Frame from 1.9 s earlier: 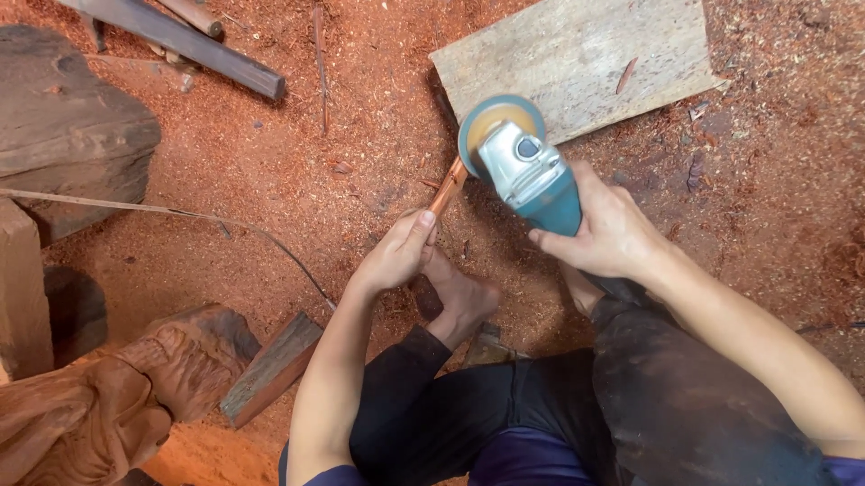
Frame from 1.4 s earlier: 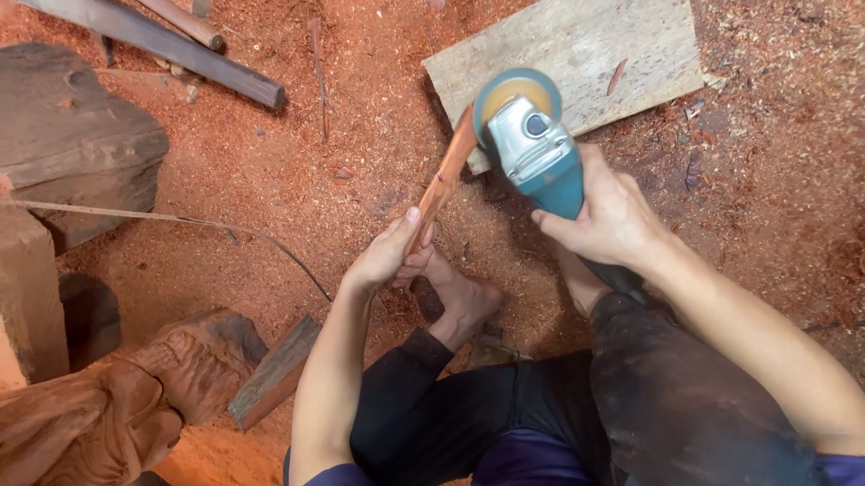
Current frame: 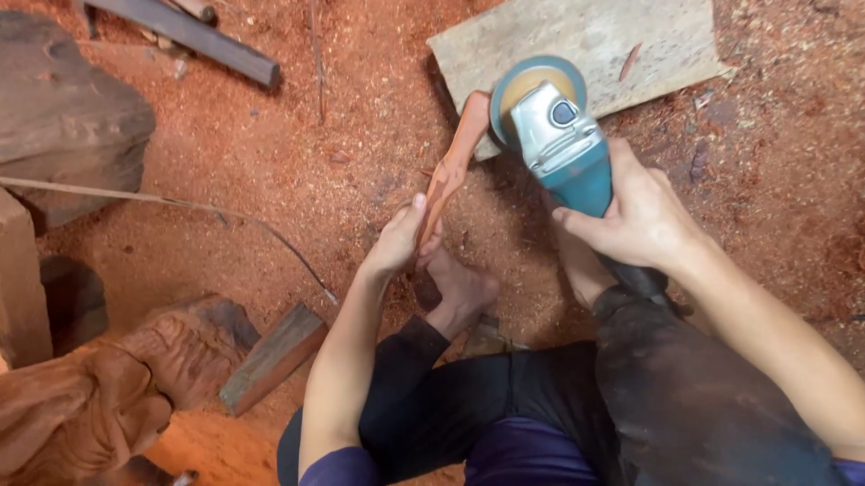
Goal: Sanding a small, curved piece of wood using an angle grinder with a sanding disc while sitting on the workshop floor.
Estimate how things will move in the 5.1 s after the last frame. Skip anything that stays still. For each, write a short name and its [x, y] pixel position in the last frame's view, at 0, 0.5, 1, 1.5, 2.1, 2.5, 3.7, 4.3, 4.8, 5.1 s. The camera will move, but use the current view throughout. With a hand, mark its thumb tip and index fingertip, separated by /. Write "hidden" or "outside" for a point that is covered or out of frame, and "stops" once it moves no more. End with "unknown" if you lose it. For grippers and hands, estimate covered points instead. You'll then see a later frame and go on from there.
teal angle grinder with sanding disc: [573, 165] [590, 164] [620, 157] [607, 159] [593, 164] [593, 160] [563, 172] [575, 167] [574, 157] [567, 162]
small curved reddish wooden stick: [447, 180] [452, 171] [453, 171] [449, 178] [445, 174] [448, 167] [429, 148] [428, 150] [422, 152] [420, 154]
left hand: [416, 193]/[437, 232] [423, 186]/[442, 229] [421, 186]/[438, 226] [435, 209]/[437, 221] [424, 191]/[433, 219] [430, 172]/[434, 210] [416, 137]/[414, 165] [415, 153]/[405, 158] [414, 167]/[397, 161] [413, 171]/[395, 161]
right hand: [554, 221]/[587, 155] [582, 217]/[608, 138] [604, 211]/[637, 135] [589, 211]/[612, 141] [555, 214]/[598, 152] [567, 209]/[604, 153] [539, 220]/[553, 171] [553, 222]/[567, 172] [555, 212]/[577, 155] [548, 214]/[577, 145]

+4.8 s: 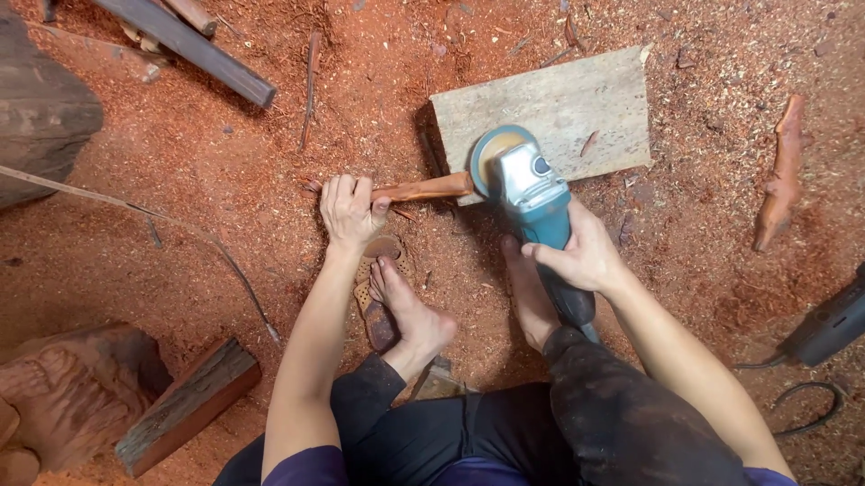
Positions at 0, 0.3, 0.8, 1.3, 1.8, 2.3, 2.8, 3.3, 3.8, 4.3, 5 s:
teal angle grinder with sanding disc: [539, 212] [533, 215] [669, 242] [693, 250] [667, 251] [631, 236] [571, 243] [553, 260] [570, 252] [567, 247] [573, 244]
small curved reddish wooden stick: [395, 193] [395, 194] [439, 126] [492, 115] [451, 122] [497, 188] [501, 192] [501, 193] [500, 198] [501, 196] [511, 205]
left hand: [389, 204]/[366, 198] [391, 207]/[366, 197] [433, 82]/[437, 88] [485, 170]/[445, 151] [466, 211]/[449, 190] [458, 233]/[467, 224] [445, 222]/[462, 226] [447, 234]/[464, 239] [450, 234]/[469, 243] [449, 233]/[479, 247] [462, 239]/[479, 256]
right hand: [523, 254]/[539, 211] [517, 255]/[540, 204] [630, 275]/[661, 239] [650, 278]/[677, 253] [522, 258]/[524, 255] [580, 287]/[619, 237] [553, 285]/[582, 235] [549, 302]/[568, 239] [547, 288]/[576, 234] [541, 283]/[570, 230] [548, 279]/[576, 231]

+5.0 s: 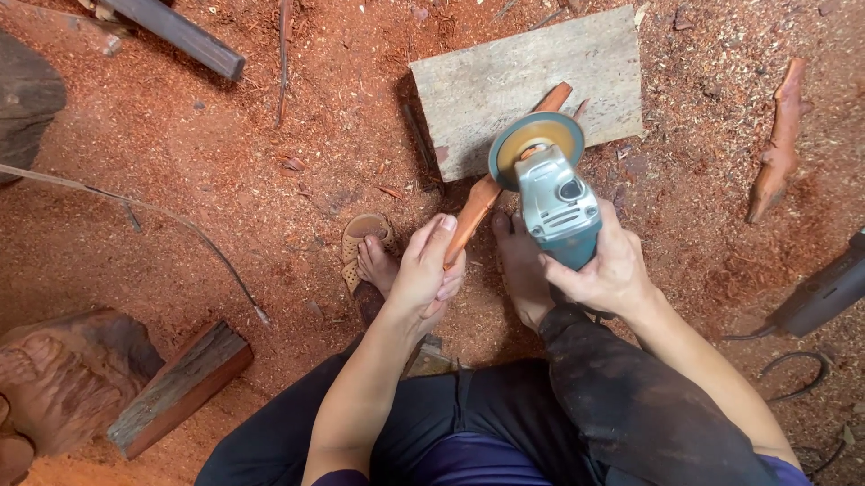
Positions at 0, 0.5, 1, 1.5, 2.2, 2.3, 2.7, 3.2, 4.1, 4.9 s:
teal angle grinder with sanding disc: [562, 219] [565, 226] [573, 222] [559, 235] [593, 184] [564, 210] [568, 209] [625, 188] [567, 205] [539, 232]
small curved reddish wooden stick: [496, 178] [496, 178] [498, 175] [499, 170] [492, 173] [491, 178] [493, 173] [487, 169] [475, 172] [482, 180]
left hand: [445, 216]/[464, 234] [445, 222]/[458, 238] [447, 224]/[457, 234] [454, 228]/[456, 219] [456, 235]/[445, 220] [457, 234]/[448, 219] [447, 218]/[444, 206] [443, 216]/[435, 188] [428, 221]/[429, 192] [439, 233]/[436, 211]
right hand: [537, 256]/[566, 204] [542, 266]/[572, 211] [545, 258]/[576, 208] [543, 271]/[566, 215] [565, 227]/[604, 169] [549, 250]/[574, 190] [559, 254]/[581, 194] [609, 226]/[645, 170] [550, 250]/[575, 190] [545, 278]/[562, 211]

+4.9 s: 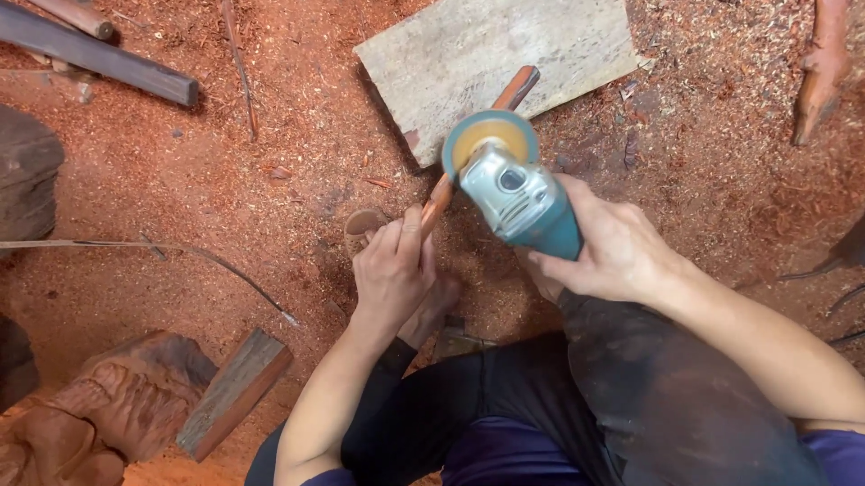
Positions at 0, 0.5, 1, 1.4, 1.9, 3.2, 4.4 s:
teal angle grinder with sanding disc: [528, 213] [585, 143] [595, 146] [588, 156] [583, 158] [565, 155] [553, 152]
small curved reddish wooden stick: [459, 165] [459, 159] [457, 156] [453, 160] [464, 166] [459, 164] [439, 169]
left hand: [422, 230]/[416, 206] [415, 229]/[412, 203] [404, 226]/[399, 201] [395, 220]/[394, 203] [410, 243]/[410, 221] [418, 246]/[407, 214] [410, 240]/[414, 222]
right hand: [540, 264]/[552, 185] [565, 194]/[601, 118] [572, 198]/[605, 136] [576, 209]/[602, 147] [560, 209]/[597, 132] [567, 203]/[590, 131] [569, 198]/[582, 123]

